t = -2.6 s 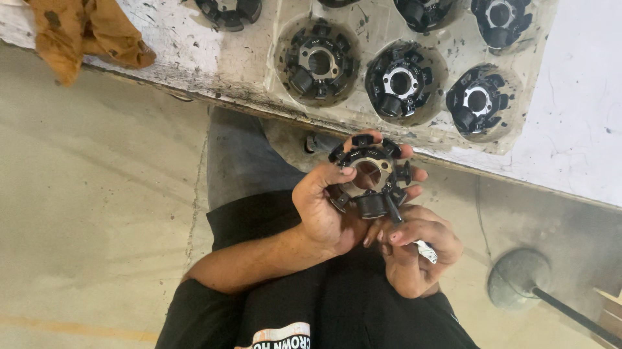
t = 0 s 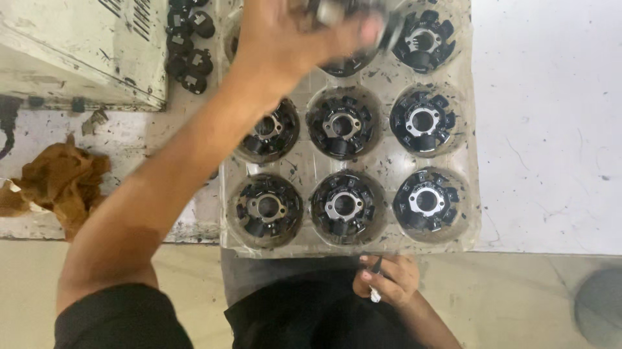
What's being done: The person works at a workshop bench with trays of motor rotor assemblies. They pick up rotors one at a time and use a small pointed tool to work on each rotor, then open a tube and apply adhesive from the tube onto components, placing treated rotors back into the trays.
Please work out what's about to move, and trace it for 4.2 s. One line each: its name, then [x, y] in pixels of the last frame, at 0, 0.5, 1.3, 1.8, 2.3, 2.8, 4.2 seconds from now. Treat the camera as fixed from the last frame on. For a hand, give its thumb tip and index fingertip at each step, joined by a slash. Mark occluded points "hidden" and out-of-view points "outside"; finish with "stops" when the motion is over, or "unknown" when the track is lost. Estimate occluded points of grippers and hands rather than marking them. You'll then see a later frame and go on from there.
crumpled adhesive tube with black nozzle: [375, 285] [379, 328] outside outside outside outside outside
black rotor with metal hub: hidden [286, 291] [311, 332] [313, 321] [310, 313] [321, 300] [321, 297]
right hand: [365, 268]/[370, 272] [373, 321]/[367, 313] [362, 345]/[354, 348] outside outside outside outside

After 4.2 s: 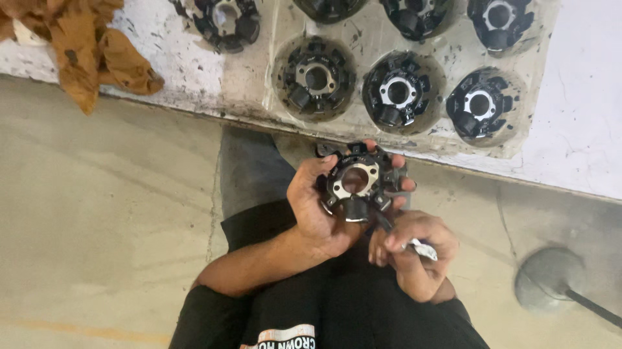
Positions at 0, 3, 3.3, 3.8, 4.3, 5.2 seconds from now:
crumpled adhesive tube with black nozzle: [412, 243] [548, 166] [499, 182] [418, 230] [406, 243] [406, 251]
black rotor with metal hub: hidden outside outside [373, 153] [372, 196] [376, 187]
left hand: [326, 155]/[373, 147] outside [463, 12]/outside [332, 148]/[388, 101] [360, 214]/[398, 174] [353, 202]/[393, 167]
right hand: [401, 242]/[398, 239] [548, 165]/[553, 161] [492, 180]/[492, 172] [411, 228]/[403, 217] [402, 236]/[388, 236] [398, 244]/[388, 245]

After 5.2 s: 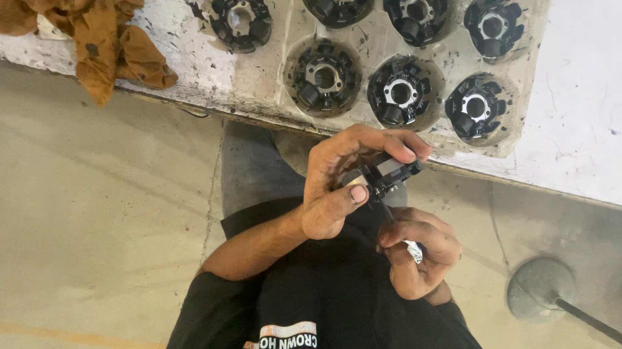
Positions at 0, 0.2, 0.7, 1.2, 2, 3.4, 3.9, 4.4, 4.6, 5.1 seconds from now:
crumpled adhesive tube with black nozzle: [407, 243] [406, 242] [422, 245] [400, 240] [432, 233] [417, 233] [424, 247] [429, 241] [437, 234] [486, 180]
black rotor with metal hub: [381, 177] [376, 173] [369, 171] [365, 168] [364, 167] [368, 177] [362, 172] [363, 169] [364, 156] outside
left hand: [360, 190]/[397, 159] [351, 177]/[385, 153] [326, 138]/[375, 131] [324, 135]/[375, 122] [324, 135]/[372, 125] [333, 146]/[379, 139] [319, 140]/[371, 129] [315, 138]/[360, 126] [328, 122]/[366, 111] outside
right hand: [400, 237]/[389, 238] [399, 236]/[389, 236] [406, 244]/[411, 229] [386, 254]/[414, 230] [426, 227]/[422, 221] [410, 229]/[398, 231] [417, 244]/[406, 235] [422, 238]/[414, 230] [430, 232]/[425, 223] [477, 182]/[478, 170]

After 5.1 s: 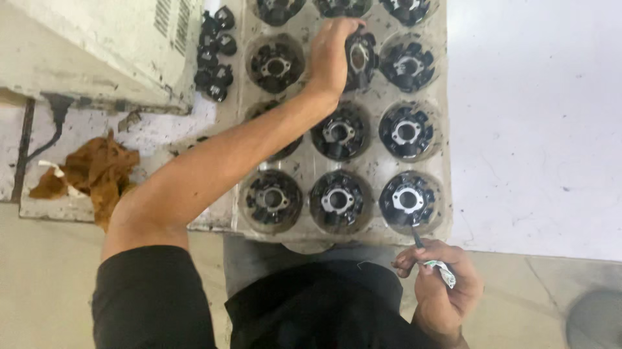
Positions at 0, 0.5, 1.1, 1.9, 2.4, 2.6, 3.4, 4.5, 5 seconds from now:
crumpled adhesive tube with black nozzle: [433, 265] [504, 203] [582, 103] [196, 178] [46, 199] [79, 202] [103, 198] [76, 184] [76, 184]
black rotor with metal hub: [359, 58] outside outside outside outside outside outside hidden outside
clear plastic tray of rotors: [342, 97] [342, 97] [342, 97] [342, 97] [342, 97] [342, 97] [342, 97] [342, 97] [343, 68]
left hand: [349, 16]/[363, 20] outside [425, 69]/[429, 45] [218, 178]/[205, 177] [100, 197]/[69, 183] [108, 199]/[87, 188] [124, 191]/[109, 181] [141, 173]/[127, 167] [280, 158]/[247, 128]
right hand: [428, 266]/[424, 256] [487, 217]/[480, 202] [536, 128]/[525, 105] [235, 195]/[232, 158] [127, 214]/[115, 181] [118, 221]/[113, 194] [141, 258]/[131, 239] [254, 202]/[258, 183] [436, 159]/[451, 151]

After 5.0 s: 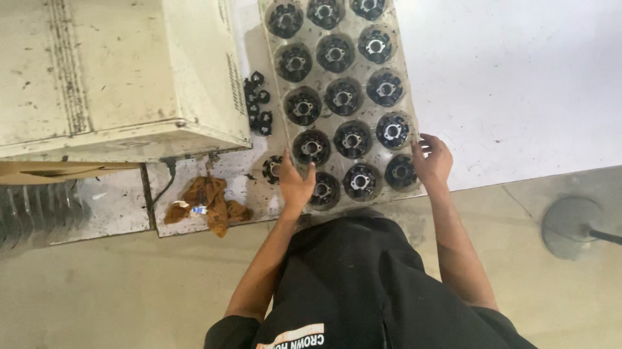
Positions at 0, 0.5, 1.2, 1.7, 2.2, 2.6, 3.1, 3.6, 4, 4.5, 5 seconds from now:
black rotor with metal hub: [285, 18] [289, 26] [351, 91] [360, 116] [446, 155] [446, 155] [446, 155] hidden hidden hidden hidden
black rotor with metal hub: [326, 11] [327, 10] [354, 52] [361, 72] [437, 116] [437, 116] [437, 116] hidden hidden hidden hidden
black rotor with metal hub: [368, 5] outside [367, 6] [367, 26] [425, 75] [425, 75] [425, 75] hidden hidden hidden hidden
clear plastic tray of rotors: [343, 97] [356, 94] [440, 70] [450, 78] [501, 91] [501, 91] [501, 91] hidden hidden hidden hidden
black rotor with metal hub: [273, 170] [273, 170] [273, 170] [273, 170] [273, 170] [273, 170] [280, 162] [190, 244] [64, 299] outside outside
left hand: [312, 162]/[285, 147] [336, 154]/[303, 148] [347, 72]/[323, 51] [371, 83]/[331, 70] [436, 156]/[400, 131] [322, 194]/[305, 181] [259, 231]/[243, 222] [189, 287]/[159, 279] [102, 298]/[45, 295] outside outside
right hand: [414, 142]/[422, 134] [427, 123]/[435, 120] [502, 122]/[512, 113] [569, 81]/[545, 108] [575, 54]/[580, 44] [308, 175]/[297, 141] [288, 174]/[276, 144] [210, 254]/[183, 227] [96, 298]/[58, 280] outside outside

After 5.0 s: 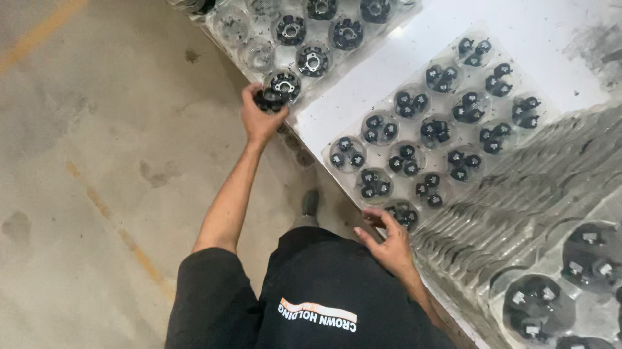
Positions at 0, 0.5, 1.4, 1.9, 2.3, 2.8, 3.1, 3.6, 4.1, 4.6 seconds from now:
black rotor with metal hub: [271, 99] [259, 57] [262, 59] [264, 62] [264, 62] hidden hidden hidden hidden hidden
left hand: [287, 103]/[259, 82] [274, 64]/[247, 37] [273, 71]/[251, 38] [327, 107]/[321, 77] [377, 137]/[363, 111] [450, 293]/[443, 284] outside outside/[512, 326] outside outside
right hand: [358, 232]/[365, 211] [355, 208]/[366, 192] [344, 225]/[359, 210] [341, 237]/[358, 225] [359, 259]/[376, 249] outside outside outside [475, 327]/[486, 324] outside

